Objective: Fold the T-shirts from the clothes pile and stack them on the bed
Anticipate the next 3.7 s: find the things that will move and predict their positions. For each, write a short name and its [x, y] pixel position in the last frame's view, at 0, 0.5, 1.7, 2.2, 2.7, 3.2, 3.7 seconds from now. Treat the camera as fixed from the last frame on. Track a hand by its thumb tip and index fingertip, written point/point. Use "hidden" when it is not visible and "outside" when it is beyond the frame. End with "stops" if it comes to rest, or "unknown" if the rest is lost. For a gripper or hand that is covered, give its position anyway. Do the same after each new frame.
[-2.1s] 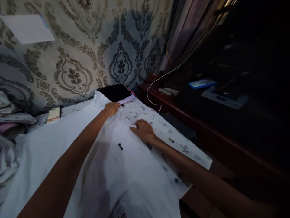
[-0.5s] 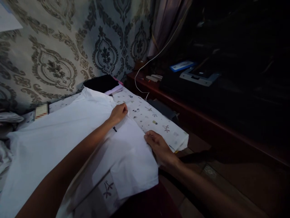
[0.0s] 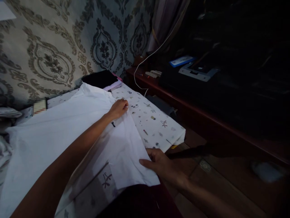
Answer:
white T-shirt with small black logo: [77, 133] [76, 135] [83, 144] [89, 142] [86, 142] [72, 151] [76, 148]
left hand: [126, 108]/[127, 108] [124, 114]/[128, 109] [61, 188]/[64, 189] outside outside outside outside
right hand: [137, 161]/[136, 162] [150, 164]/[145, 163] [146, 175]/[144, 168] unknown

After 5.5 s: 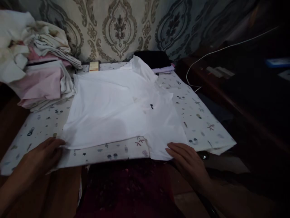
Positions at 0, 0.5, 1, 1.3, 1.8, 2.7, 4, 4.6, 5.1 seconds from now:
left hand: [60, 150]/[64, 145] [51, 153]/[57, 154] [69, 106]/[68, 108] [77, 104]/[76, 105] [74, 104]/[75, 104] [63, 105]/[66, 107] [77, 74]/[78, 70] [67, 90]/[72, 92] [78, 77]/[79, 77]

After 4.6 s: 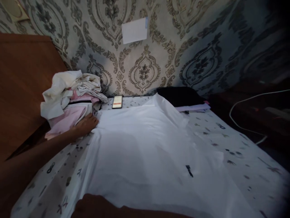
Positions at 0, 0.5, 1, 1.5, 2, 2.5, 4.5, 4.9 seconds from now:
white T-shirt with small black logo: [145, 157] [141, 153] [141, 152] [140, 148] [140, 151] [141, 151] [142, 153] [149, 152]
left hand: [91, 124]/[95, 126] [103, 111]/[104, 111] [103, 107]/[103, 109] [113, 118]/[114, 117] [105, 121]/[107, 121] [93, 149]/[90, 146] unknown
right hand: outside [155, 107]/[150, 103] [154, 99]/[150, 100] [137, 114]/[135, 113] [126, 121]/[123, 120] [106, 133]/[105, 135] [209, 140]/[204, 136] [218, 155]/[218, 154]

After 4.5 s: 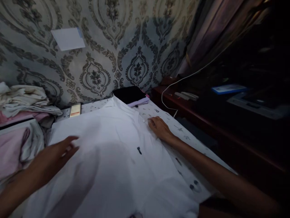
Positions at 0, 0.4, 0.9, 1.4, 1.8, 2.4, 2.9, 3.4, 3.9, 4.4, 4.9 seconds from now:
white T-shirt with small black logo: [106, 154] [106, 151] [106, 149] [105, 148] [106, 145] [102, 151] [113, 156] [114, 158] [117, 155] [118, 156] [117, 151]
right hand: [149, 123]/[147, 122] [155, 132]/[155, 132] [164, 129]/[165, 130] [174, 148]/[174, 152] [194, 188]/[197, 198] [198, 210]/[195, 213] outside [181, 167]/[179, 174] [109, 113]/[109, 112] [108, 107]/[108, 106] [91, 119]/[89, 120]

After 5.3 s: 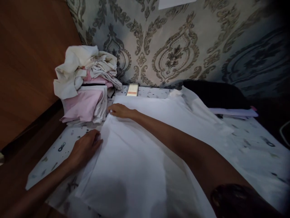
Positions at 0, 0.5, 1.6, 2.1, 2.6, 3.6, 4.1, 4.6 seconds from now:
white T-shirt with small black logo: [156, 151] [154, 151] [163, 157] [160, 157] [160, 157] [159, 151] [164, 153] [171, 155]
left hand: [100, 140]/[98, 137] [98, 139]/[100, 137] [82, 180]/[78, 182] unknown
right hand: [112, 112]/[109, 114] [110, 112]/[108, 114] [94, 208]/[85, 206] [115, 208]/[111, 198] [200, 149]/[192, 140] [192, 93]/[190, 90] [197, 86]/[200, 83] [214, 119]/[214, 120]

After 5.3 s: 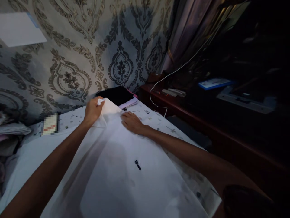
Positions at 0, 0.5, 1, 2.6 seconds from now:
white T-shirt with small black logo: [102, 170] [101, 171] [102, 175] [99, 194]
left hand: [104, 101]/[105, 103] [107, 105]/[107, 109] [122, 128]/[124, 130] [10, 156]/[17, 152]
right hand: [122, 122]/[121, 122] [127, 117]/[125, 116] [127, 116]/[126, 116] [124, 131]/[119, 132]

